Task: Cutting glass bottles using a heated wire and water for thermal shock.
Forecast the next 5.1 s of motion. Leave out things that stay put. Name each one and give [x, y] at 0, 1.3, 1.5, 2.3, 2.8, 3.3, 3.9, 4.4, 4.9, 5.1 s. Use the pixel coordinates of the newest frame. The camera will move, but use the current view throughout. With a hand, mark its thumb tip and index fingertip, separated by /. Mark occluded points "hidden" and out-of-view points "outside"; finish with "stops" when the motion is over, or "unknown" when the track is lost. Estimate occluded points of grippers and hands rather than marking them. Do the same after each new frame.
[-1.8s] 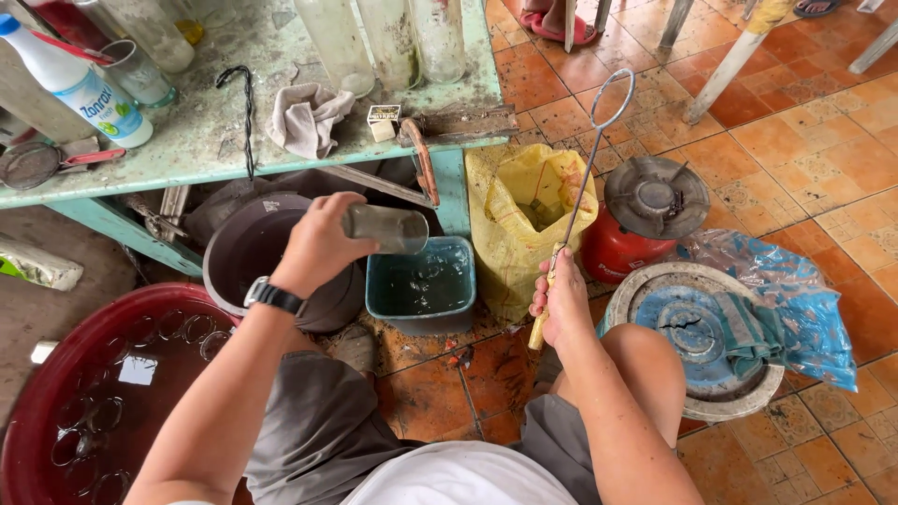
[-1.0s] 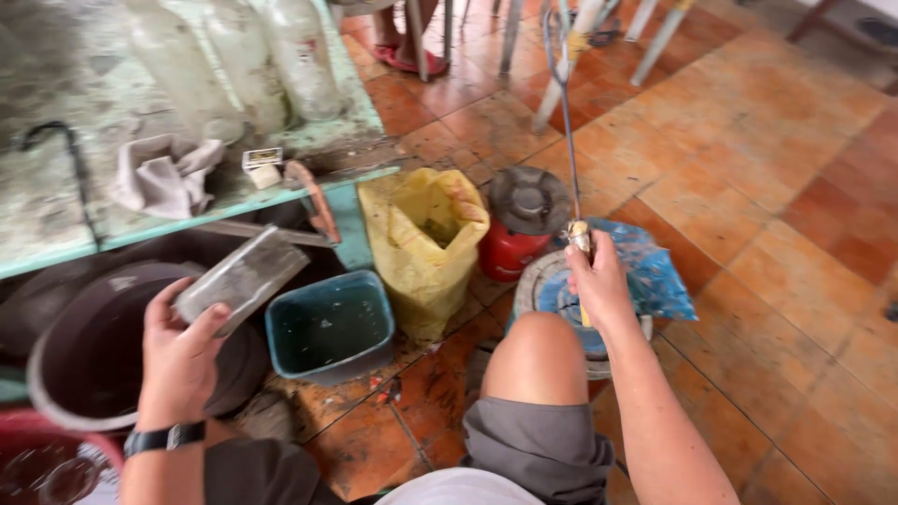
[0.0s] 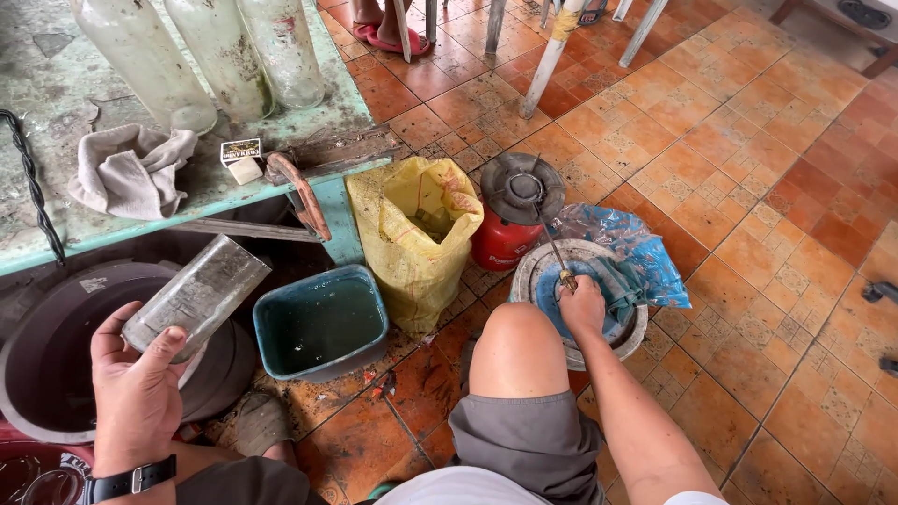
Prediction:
cut glass tumbler: [198, 297] [200, 297] [201, 296] [202, 297] [202, 296] [168, 299] outside outside hidden hidden
left hand: [174, 328]/[134, 304] [176, 327]/[134, 305] [177, 327]/[135, 304] [178, 326]/[137, 303] [180, 325]/[139, 304] [144, 338]/[102, 315] outside outside outside outside
right hand: [563, 285]/[575, 280] [556, 286]/[571, 278] [556, 286]/[571, 278] [553, 288]/[573, 278] [553, 267]/[568, 256] [432, 346]/[431, 331] [434, 342]/[440, 324] unknown

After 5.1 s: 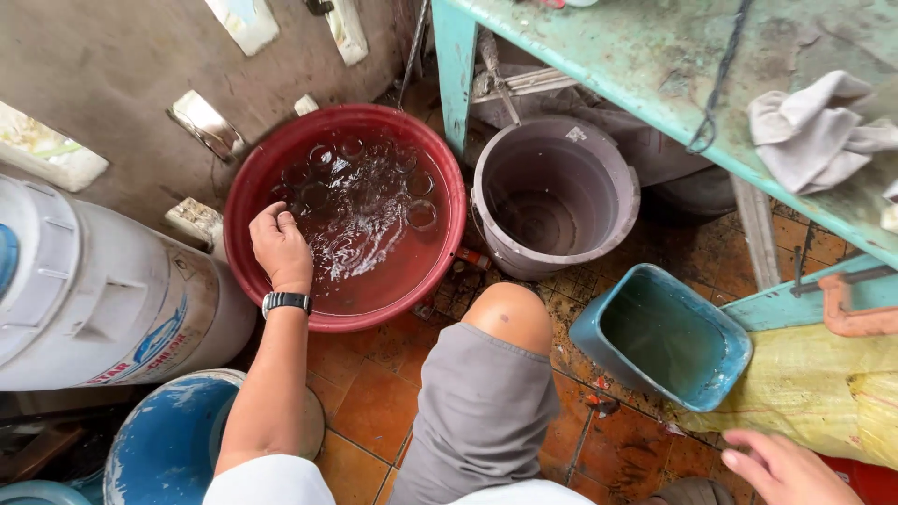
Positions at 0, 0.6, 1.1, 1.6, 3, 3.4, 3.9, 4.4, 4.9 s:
black twisted wire hook: [727, 67] [727, 67] [727, 42] [501, 117] [345, 217] [344, 197] [341, 186] [317, 179] [274, 168]
left hand: [283, 215]/[285, 204] [669, 132]/[658, 123] [674, 101]/[672, 104] [442, 179]/[438, 176] [319, 232]/[328, 235] [320, 217]/[330, 218] [318, 203]/[325, 205] [283, 184]/[293, 190] [253, 210]/[252, 224]
right hand: [720, 453]/[724, 437] [707, 455]/[701, 432] [723, 462]/[716, 446] [707, 462]/[703, 442] [693, 463]/[704, 457] [697, 468]/[707, 463] [699, 468]/[710, 462] [694, 449]/[702, 437] [703, 467]/[707, 442]

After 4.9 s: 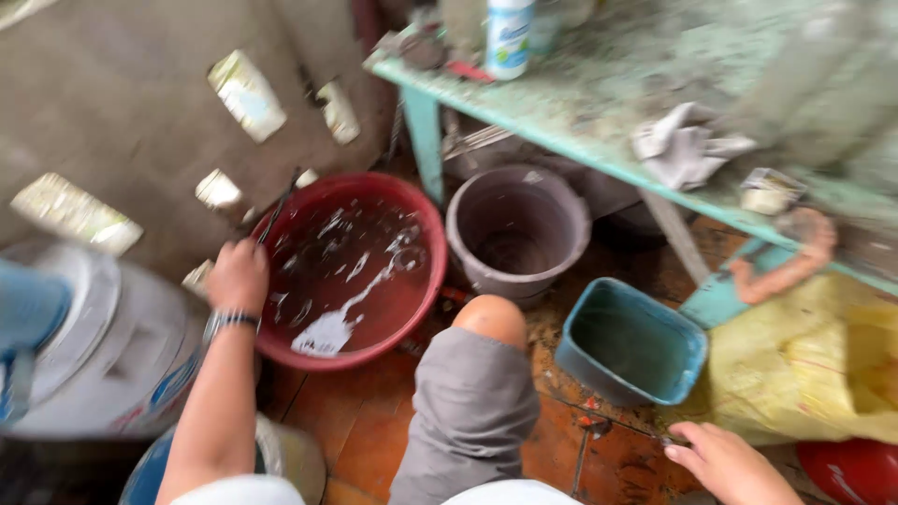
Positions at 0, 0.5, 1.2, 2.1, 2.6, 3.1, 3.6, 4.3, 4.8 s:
black twisted wire hook: [274, 217] [379, 189] [607, 102] [601, 111] stops
clear glass bottle: [793, 77] [793, 77] [793, 77] [827, 39] outside outside outside outside outside
left hand: [256, 251]/[256, 264] [350, 251]/[350, 240] [596, 123]/[577, 127] [872, 79]/[833, 10] outside outside outside [744, 216]/[734, 225] [606, 177]/[599, 206]
right hand: [669, 452]/[673, 432] [686, 475]/[683, 462] [684, 452]/[690, 447] [674, 440]/[683, 440] [678, 448]/[689, 448] [687, 447]/[695, 447] [695, 451]/[700, 445] [712, 452]/[701, 461] [715, 437]/[713, 462]

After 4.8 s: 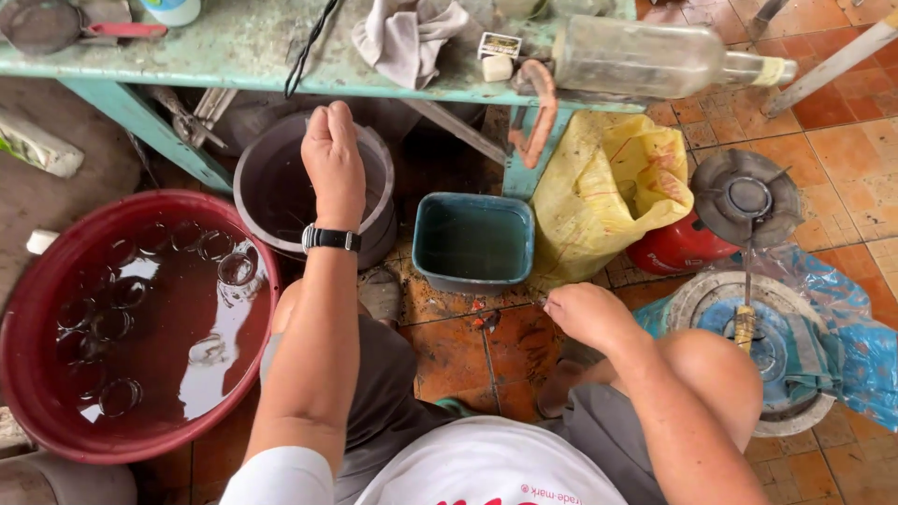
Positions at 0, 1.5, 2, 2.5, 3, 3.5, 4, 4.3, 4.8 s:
black twisted wire hook: [314, 34] outside [459, 183] [470, 236] [470, 240] [470, 244] [471, 247] [474, 251] [481, 257]
left hand: [334, 109]/[349, 142] [260, 101]/[301, 103] [195, 108]/[242, 114] [251, 89]/[292, 102] [273, 85]/[302, 105] [272, 83]/[299, 106] [282, 84]/[305, 104] stops
right hand: [549, 300]/[557, 320] [342, 94]/[341, 101] [496, 233]/[506, 229] [509, 255]/[500, 255] [518, 255]/[505, 256] [506, 250]/[503, 249] [499, 253]/[486, 253] [512, 259]/[501, 261] [503, 255]/[499, 263]

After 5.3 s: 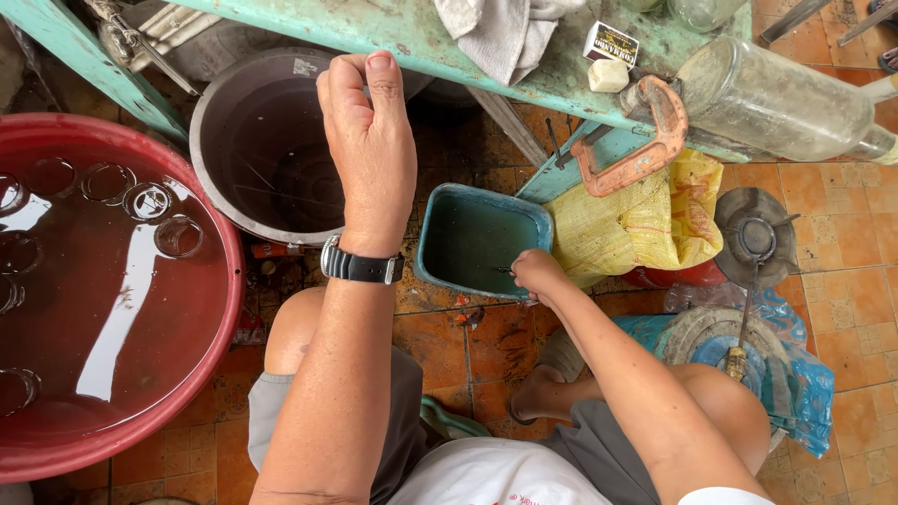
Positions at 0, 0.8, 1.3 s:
left hand: [378, 59]/[390, 87] [386, 60]/[395, 90] [400, 62]/[411, 91]
right hand: [517, 264]/[513, 273] [532, 275]/[524, 284] [551, 282]/[547, 285]

